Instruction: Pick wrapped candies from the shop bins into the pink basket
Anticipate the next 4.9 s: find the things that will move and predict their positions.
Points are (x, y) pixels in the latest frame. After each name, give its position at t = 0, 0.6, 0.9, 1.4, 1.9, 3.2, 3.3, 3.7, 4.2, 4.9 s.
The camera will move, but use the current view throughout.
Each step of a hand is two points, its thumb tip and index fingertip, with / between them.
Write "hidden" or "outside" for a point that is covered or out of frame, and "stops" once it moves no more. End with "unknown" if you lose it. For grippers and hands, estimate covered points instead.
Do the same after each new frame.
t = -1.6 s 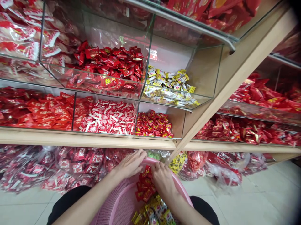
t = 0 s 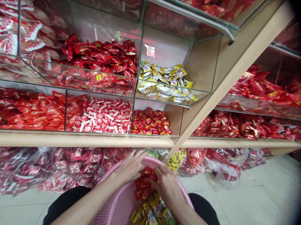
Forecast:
pink plastic basket: (141, 198) (141, 198) (141, 198) (142, 195) (143, 190) (142, 188) (142, 188) (143, 188) (143, 190) (143, 194)
right hand: (152, 178)/(153, 173) (152, 184)/(152, 177) (154, 185)/(154, 176) (154, 173)/(158, 167) (151, 124)/(153, 124) (147, 129)/(147, 124) (148, 127)/(149, 124) (156, 130)/(155, 128) (153, 132)/(151, 128) (153, 132)/(151, 129)

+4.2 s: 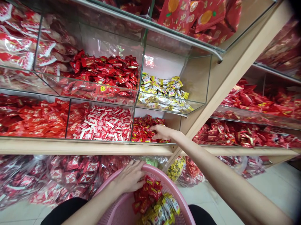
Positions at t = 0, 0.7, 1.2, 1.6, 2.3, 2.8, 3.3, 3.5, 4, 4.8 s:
pink plastic basket: (142, 202) (142, 206) (143, 206) (142, 211) (140, 214) (140, 216) (140, 215) (139, 215) (140, 211) (142, 195)
red candy with yellow lettering: hidden (153, 135) (160, 136) (166, 164) (154, 188) hidden hidden hidden hidden hidden
red candy with yellow lettering: hidden hidden hidden hidden (123, 205) (118, 209) (131, 203) hidden hidden hidden
left hand: (144, 182)/(144, 179) (142, 182)/(142, 181) (142, 180)/(142, 180) (142, 180)/(143, 180) (142, 179)/(145, 178) (140, 170)/(147, 175) stops
right hand: (153, 139)/(150, 135) (152, 139)/(151, 137) (157, 141)/(155, 137) (165, 169)/(161, 163) (156, 194)/(154, 183) (124, 212)/(123, 208) (136, 202)/(134, 201) (161, 185)/(158, 182) (161, 183)/(160, 185) (153, 132)/(155, 128)

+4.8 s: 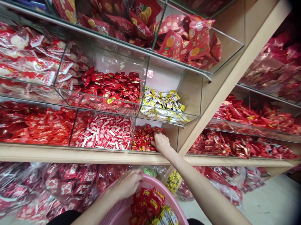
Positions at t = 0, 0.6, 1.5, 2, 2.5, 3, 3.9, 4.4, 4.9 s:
pink plastic basket: (141, 207) (139, 204) (141, 205) (141, 205) (141, 205) (141, 205) (142, 212) (142, 215) (141, 219)
red candy with yellow lettering: hidden hidden hidden hidden hidden hidden (151, 145) (159, 177) (153, 187)
left hand: (138, 181)/(145, 185) (138, 181)/(145, 185) (139, 181)/(144, 186) (140, 182)/(145, 186) (140, 181)/(144, 186) (140, 181)/(145, 185) (140, 181)/(144, 186) (141, 176)/(149, 177) (151, 193)/(158, 184)
right hand: (153, 141)/(155, 137) (151, 138)/(148, 136) (148, 145)/(144, 145) (147, 148)/(142, 147) (145, 148)/(141, 145) (146, 150)/(139, 146) (151, 149)/(151, 146) (158, 179)/(160, 179) (154, 193)/(152, 187)

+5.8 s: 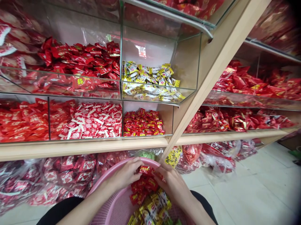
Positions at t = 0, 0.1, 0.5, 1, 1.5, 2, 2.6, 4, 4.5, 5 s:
pink plastic basket: (138, 199) (138, 199) (136, 198) (135, 198) (135, 199) (135, 199) (135, 198) (139, 190) stops
left hand: (140, 173)/(146, 170) (140, 173)/(147, 169) (140, 175)/(147, 167) (141, 176)/(150, 168) (144, 175)/(149, 173) (142, 175)/(149, 171) (139, 174)/(144, 169) (127, 161)/(129, 161) stops
right hand: (158, 176)/(154, 172) (158, 178)/(155, 176) (158, 178)/(155, 178) (153, 175)/(149, 173) (154, 174)/(150, 173) (155, 176)/(150, 173) (156, 176)/(151, 173) (155, 124)/(152, 121) (154, 127)/(152, 124) (154, 128)/(151, 125)

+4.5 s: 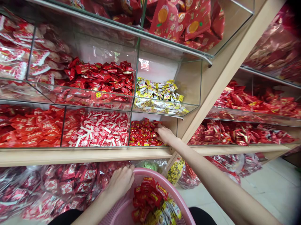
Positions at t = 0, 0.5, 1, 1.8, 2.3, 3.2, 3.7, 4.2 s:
pink plastic basket: (142, 204) (142, 204) (143, 203) (143, 206) (143, 207) (143, 207) (143, 209) (143, 215)
right hand: (158, 137)/(156, 134) (158, 138)/(156, 134) (154, 134)/(156, 134) (151, 140)/(155, 139) (154, 141)/(156, 138) (151, 148)/(157, 142) (151, 144)/(157, 142) (152, 141)/(157, 140)

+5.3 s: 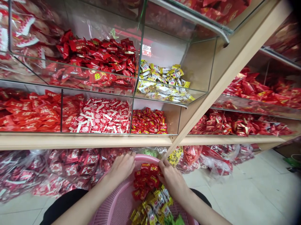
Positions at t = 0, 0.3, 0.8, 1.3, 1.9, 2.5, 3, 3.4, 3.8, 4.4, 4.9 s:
pink plastic basket: (142, 196) (142, 197) (142, 198) (142, 199) (142, 200) (141, 200) stops
red candy with yellow lettering: hidden hidden hidden (154, 181) (156, 184) (143, 183) hidden hidden hidden hidden hidden
right hand: (163, 174)/(159, 168) (164, 173)/(160, 169) (163, 174)/(161, 169) (157, 163)/(160, 166) (153, 188)/(160, 182) (145, 188)/(144, 189) (142, 197)/(147, 195) (145, 193)/(149, 195) (148, 188)/(149, 192) (123, 185)/(120, 183) (129, 191)/(127, 183)

